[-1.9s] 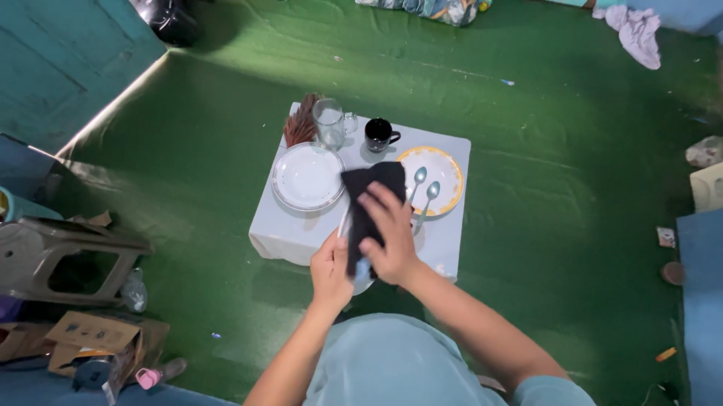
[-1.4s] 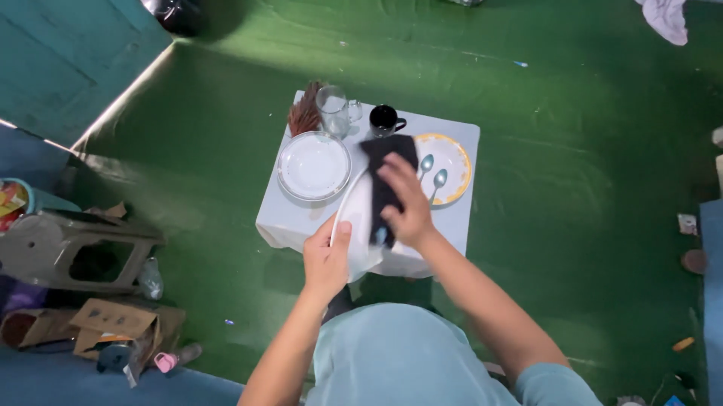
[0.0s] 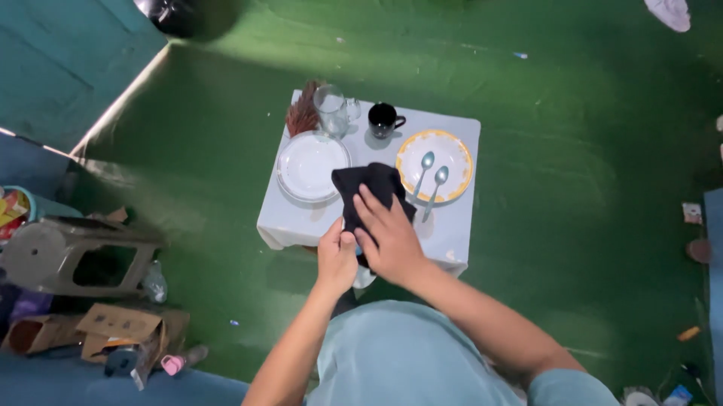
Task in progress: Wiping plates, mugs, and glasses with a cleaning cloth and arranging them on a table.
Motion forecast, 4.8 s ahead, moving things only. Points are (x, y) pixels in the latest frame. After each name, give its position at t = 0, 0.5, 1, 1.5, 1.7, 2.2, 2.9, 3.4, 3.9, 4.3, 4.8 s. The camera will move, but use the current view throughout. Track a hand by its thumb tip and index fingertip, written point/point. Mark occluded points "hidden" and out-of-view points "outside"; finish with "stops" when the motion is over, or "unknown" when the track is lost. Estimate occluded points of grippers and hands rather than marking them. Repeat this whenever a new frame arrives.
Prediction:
large white plate with yellow rim: (367, 231) (370, 226) (369, 214) (370, 222) (371, 229) (379, 241) (387, 218) (390, 232) (371, 232) (341, 229) (343, 232)
black cleaning cloth: (372, 203) (384, 199) (400, 197) (367, 208) (374, 201) (383, 208) (404, 186) (441, 184) (432, 194) (391, 193) (339, 231)
left hand: (348, 233)/(355, 206) (382, 254)/(366, 217) (344, 227)/(351, 222) (334, 229)/(349, 231) (341, 233)/(357, 221) (346, 233)/(355, 252) (371, 241)/(374, 226) (417, 296)/(411, 259) (320, 259)/(325, 239) (303, 259)/(314, 243) (315, 258)/(311, 237)
right hand: (365, 225)/(365, 189) (370, 216)/(386, 180) (388, 220)/(400, 186) (366, 232)/(367, 194) (370, 223)/(367, 192) (384, 228)/(373, 201) (410, 199)/(397, 186) (455, 192)/(422, 191) (407, 215)/(408, 193) (381, 246)/(374, 209) (335, 264)/(333, 217)

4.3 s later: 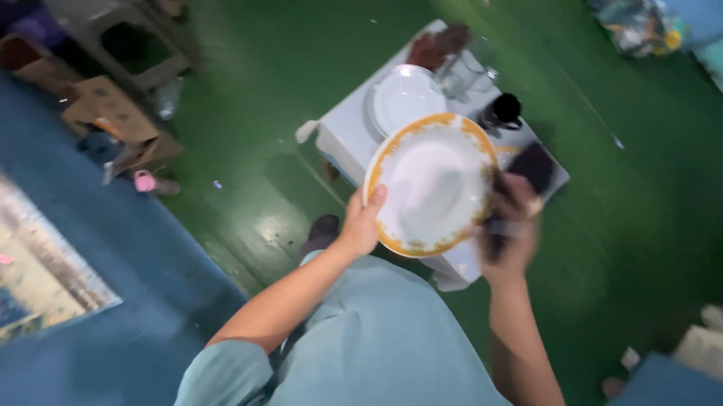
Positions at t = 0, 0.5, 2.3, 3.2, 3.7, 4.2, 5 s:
large white plate with yellow rim: (430, 185) (435, 191) (427, 169) (375, 157) (404, 153) (471, 213) (493, 203)
black cleaning cloth: (522, 192) (434, 187) (425, 186) (379, 174) (405, 171) (520, 171) (491, 200)
left hand: (380, 187)/(392, 178) (396, 196)/(398, 173) (381, 159)/(383, 138) (323, 159)/(329, 138) (350, 162)/(360, 162) (439, 193)/(444, 172) (461, 188)/(465, 168)
right hand: (470, 229)/(489, 194) (406, 213)/(439, 171) unknown

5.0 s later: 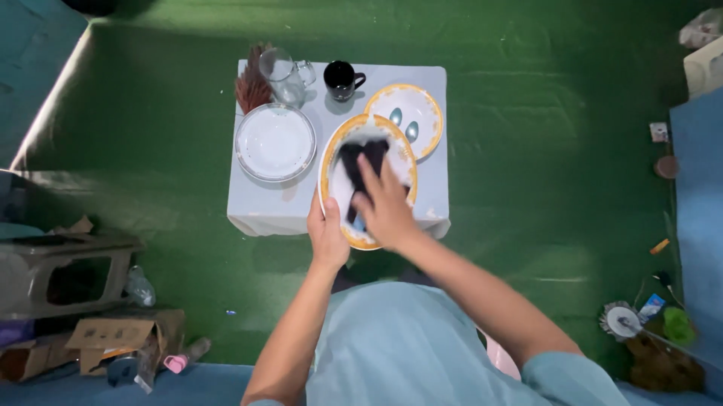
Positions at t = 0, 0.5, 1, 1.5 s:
large white plate with yellow rim: (367, 182) (394, 201) (367, 186) (400, 200)
black cleaning cloth: (368, 177) (368, 178) (384, 181) (382, 162)
left hand: (329, 199)/(326, 175) (358, 209)/(358, 186) (342, 195)/(336, 168) (368, 201)/(367, 174)
right hand: (360, 200)/(362, 160) (366, 201)/(363, 167) (370, 206)/(375, 168) (382, 176)/(391, 141)

